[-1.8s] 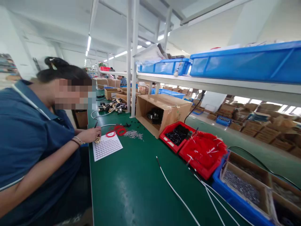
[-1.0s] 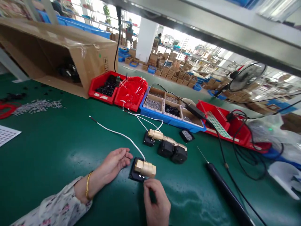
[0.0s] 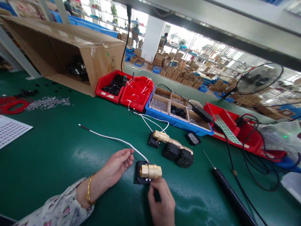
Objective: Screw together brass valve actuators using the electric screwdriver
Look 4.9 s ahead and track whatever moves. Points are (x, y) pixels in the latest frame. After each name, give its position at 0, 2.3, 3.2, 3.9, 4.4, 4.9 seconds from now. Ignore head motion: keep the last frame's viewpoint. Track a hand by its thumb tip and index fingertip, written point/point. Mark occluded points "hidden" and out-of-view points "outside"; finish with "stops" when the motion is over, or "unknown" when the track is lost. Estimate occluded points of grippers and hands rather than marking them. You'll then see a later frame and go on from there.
brass valve actuator with white cable: (148, 172) (142, 158) (143, 158) (147, 157) stops
black electric screwdriver: (234, 198) (234, 198) (234, 198) (234, 198) (251, 196) (279, 193)
left hand: (132, 154)/(133, 152) (125, 156)/(124, 156) (135, 165)/(134, 171) (148, 119)/(141, 124) (166, 113)/(166, 110) (143, 168)/(148, 150)
right hand: (154, 186)/(149, 188) (145, 165)/(146, 152) (147, 165)/(146, 151) unknown

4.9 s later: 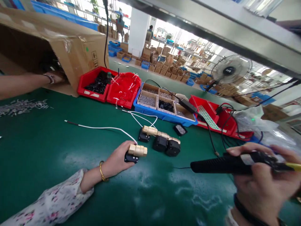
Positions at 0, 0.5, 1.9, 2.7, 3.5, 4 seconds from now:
black electric screwdriver: (240, 164) (210, 174) (162, 148) (149, 146) (146, 147) (148, 143)
right hand: (249, 158)/(269, 151) (204, 168)/(202, 155) (158, 142)/(163, 132) (142, 145)/(148, 132) (141, 145)/(147, 133) (127, 140)/(135, 137)

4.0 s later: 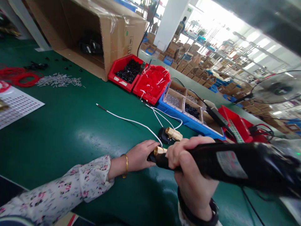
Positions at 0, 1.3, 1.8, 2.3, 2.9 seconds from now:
brass valve actuator with white cable: (159, 153) (150, 177) (157, 175) (155, 174) (157, 176)
black electric screwdriver: (221, 163) (254, 171) (231, 164) (236, 183) (225, 171)
left hand: (156, 163)/(162, 148) (147, 180)/(160, 159) (150, 187)/(161, 163) stops
right hand: (182, 147)/(191, 146) (230, 162)/(231, 153) (202, 149)/(211, 147) (246, 186)/(244, 167) (222, 167)/(222, 151)

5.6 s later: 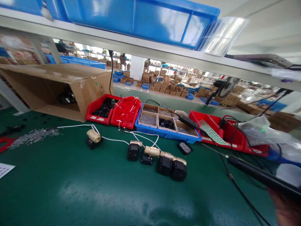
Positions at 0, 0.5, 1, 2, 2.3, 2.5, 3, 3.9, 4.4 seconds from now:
brass valve actuator with white cable: (94, 138) (94, 138) (102, 139) (116, 165) (118, 167) (120, 171) (125, 179) stops
black electric screwdriver: hidden (186, 123) (178, 123) stops

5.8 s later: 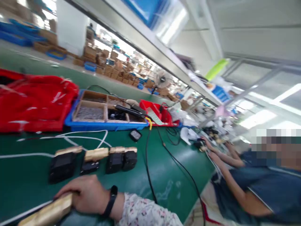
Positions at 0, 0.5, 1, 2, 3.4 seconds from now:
brass valve actuator with white cable: (47, 213) (47, 213) (47, 213) (47, 213) outside
right hand: (68, 199)/(53, 201) (56, 182)/(43, 182) outside outside outside

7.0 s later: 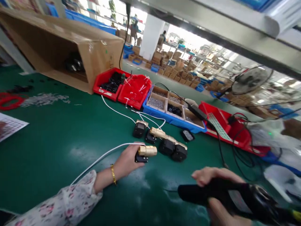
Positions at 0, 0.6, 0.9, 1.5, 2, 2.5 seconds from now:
black electric screwdriver: hidden (195, 152) (191, 148) (176, 141) (169, 135) (168, 140)

